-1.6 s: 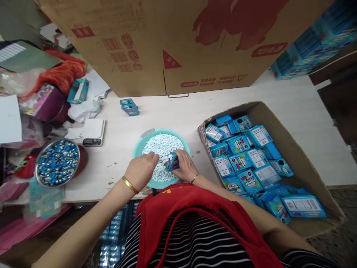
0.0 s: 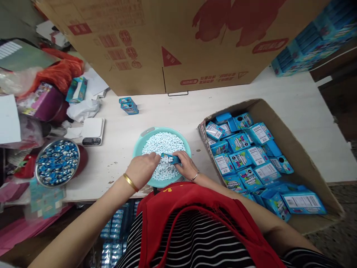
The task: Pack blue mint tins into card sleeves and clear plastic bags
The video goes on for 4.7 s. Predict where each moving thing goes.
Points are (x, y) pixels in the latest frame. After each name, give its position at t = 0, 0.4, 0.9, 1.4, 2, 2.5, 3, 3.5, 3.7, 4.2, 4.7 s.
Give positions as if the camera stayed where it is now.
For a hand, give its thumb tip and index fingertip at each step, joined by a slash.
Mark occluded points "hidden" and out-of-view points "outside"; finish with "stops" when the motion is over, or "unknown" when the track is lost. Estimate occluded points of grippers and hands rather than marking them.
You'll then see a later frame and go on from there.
metal scoop: (162, 159) (150, 153) (168, 155) (163, 155) (176, 151) (139, 113) (128, 107) (146, 144) (152, 156) (163, 154) (161, 155)
blue mint box: (171, 159) (178, 153) (186, 149) (171, 154) (170, 155) (140, 117) (130, 110) stops
blue mint box: (243, 121) (243, 121) (243, 121) (243, 121) (243, 121) (243, 121) (236, 121) (249, 102) (208, 126) (190, 147) (173, 152)
left hand: (153, 163)/(156, 164) (144, 156)/(147, 155) (163, 158)/(164, 154) (155, 160)/(158, 160) (169, 156)/(171, 147) (135, 119)/(134, 116) (125, 112)/(124, 109) (139, 146)/(142, 145) (149, 159)/(150, 159) (159, 158)/(159, 155) (157, 160)/(159, 156)
right hand: (177, 163)/(171, 157) (183, 159)/(181, 151) (187, 154)/(189, 147) (180, 160)/(173, 153) (174, 158)/(171, 149) (240, 123)/(233, 112) (234, 111)/(234, 116) (246, 116)/(255, 110) (212, 136)/(215, 131) (193, 155)/(193, 147) (180, 158)/(175, 150)

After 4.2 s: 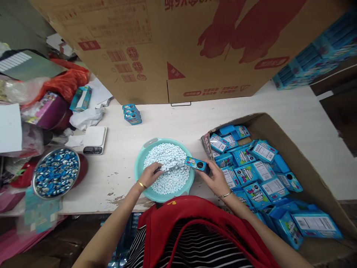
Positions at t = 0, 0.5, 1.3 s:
blue mint box: (197, 165) (180, 170) (195, 161)
right hand: (199, 170)/(200, 162) (186, 173)/(181, 165) (197, 167)/(197, 158)

